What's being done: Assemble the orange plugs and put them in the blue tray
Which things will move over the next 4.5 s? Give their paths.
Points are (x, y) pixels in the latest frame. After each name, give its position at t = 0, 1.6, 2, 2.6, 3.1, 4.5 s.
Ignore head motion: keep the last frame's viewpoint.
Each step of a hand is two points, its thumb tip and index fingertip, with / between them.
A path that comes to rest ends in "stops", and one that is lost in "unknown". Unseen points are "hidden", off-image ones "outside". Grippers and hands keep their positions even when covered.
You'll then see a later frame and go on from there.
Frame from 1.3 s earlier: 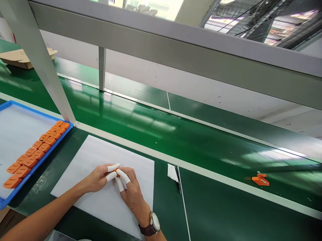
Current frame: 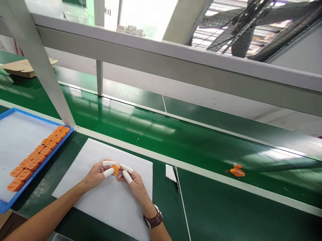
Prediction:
orange plug: (237, 171) hidden hidden (208, 160) (130, 174) (118, 172)
left hand: (115, 169)/(119, 165) (31, 165)/(37, 157) (126, 188)/(132, 191) (129, 182)/(132, 186) (126, 169)/(132, 166) (116, 176)/(122, 166)

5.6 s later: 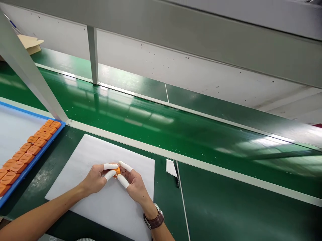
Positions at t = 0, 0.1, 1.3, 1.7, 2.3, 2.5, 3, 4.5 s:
orange plug: (117, 171) (117, 172) (34, 126) (40, 124) (45, 124) stops
left hand: (115, 172)/(120, 165) (114, 171)/(120, 165) (35, 121)/(38, 123) (40, 120)/(42, 120) (24, 110)/(29, 108) (84, 154)/(92, 150) (116, 176)/(123, 177) (117, 176)/(113, 183)

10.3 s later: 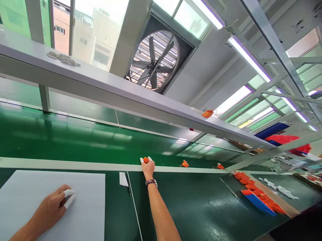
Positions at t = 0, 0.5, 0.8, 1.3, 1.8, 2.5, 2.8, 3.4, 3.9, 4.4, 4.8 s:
orange plug: (146, 160) (62, 225) hidden hidden outside (3, 199) (15, 193) (48, 181) (47, 185) (59, 186) outside
left hand: (63, 202)/(68, 202) (73, 195)/(78, 194) (65, 208)/(75, 190) (57, 204)/(63, 192) (62, 200)/(67, 194) (63, 202)/(71, 193) (63, 204)/(71, 192) (65, 205)/(72, 196) (64, 203)/(65, 200) (68, 208)/(70, 192) (62, 202)/(65, 187)
right hand: (144, 156)/(147, 155) (101, 186)/(102, 165) (66, 214)/(65, 187) (69, 203)/(69, 194) (68, 211)/(62, 201) (70, 208)/(63, 199) (68, 207)/(68, 192) (69, 204)/(72, 189) (73, 203)/(70, 192) (72, 201)/(72, 191) (80, 201)/(73, 190)

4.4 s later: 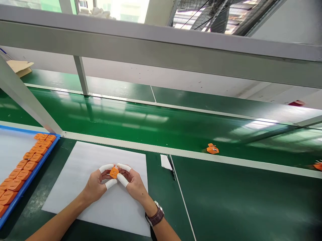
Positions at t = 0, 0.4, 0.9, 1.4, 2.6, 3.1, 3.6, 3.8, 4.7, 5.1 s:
orange plug: (114, 173) (108, 168) (7, 141) (26, 145) hidden hidden hidden hidden hidden hidden
orange plug: (213, 149) (213, 149) (213, 149) (213, 149) (183, 147) (139, 163) (63, 233) (70, 215) (94, 174) (93, 172)
left hand: (115, 179)/(115, 166) (110, 173)/(110, 162) (28, 143)/(23, 135) (30, 150)/(35, 142) (117, 185)/(124, 185) (121, 175)/(124, 165) (108, 181)/(111, 181) (108, 181)/(113, 180) (109, 176)/(114, 169) (108, 175)/(113, 168)
right hand: (118, 174)/(116, 165) (124, 174)/(117, 165) (120, 175)/(116, 172) (122, 175)/(118, 175) (177, 148)/(181, 139) (139, 157)/(142, 143) (113, 180)/(103, 175) (114, 181)/(105, 175) (113, 180)/(109, 173) (111, 179)/(110, 172)

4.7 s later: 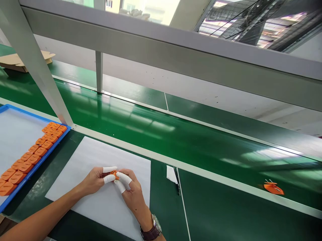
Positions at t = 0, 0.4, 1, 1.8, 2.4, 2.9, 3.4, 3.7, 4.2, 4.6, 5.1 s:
orange plug: (115, 175) (114, 175) (115, 172) (122, 171) (123, 170) (115, 177) (113, 176) (112, 176) (114, 176) (117, 174) (113, 180)
right hand: (118, 181)/(116, 173) (116, 180)/(116, 173) (117, 176)/(114, 168) (121, 173)/(123, 162) (121, 176)/(120, 166) (123, 175)/(121, 169) (120, 179)/(117, 171) (120, 180)/(117, 172) (118, 178)/(118, 167) (118, 180)/(118, 166) (116, 181)/(118, 167)

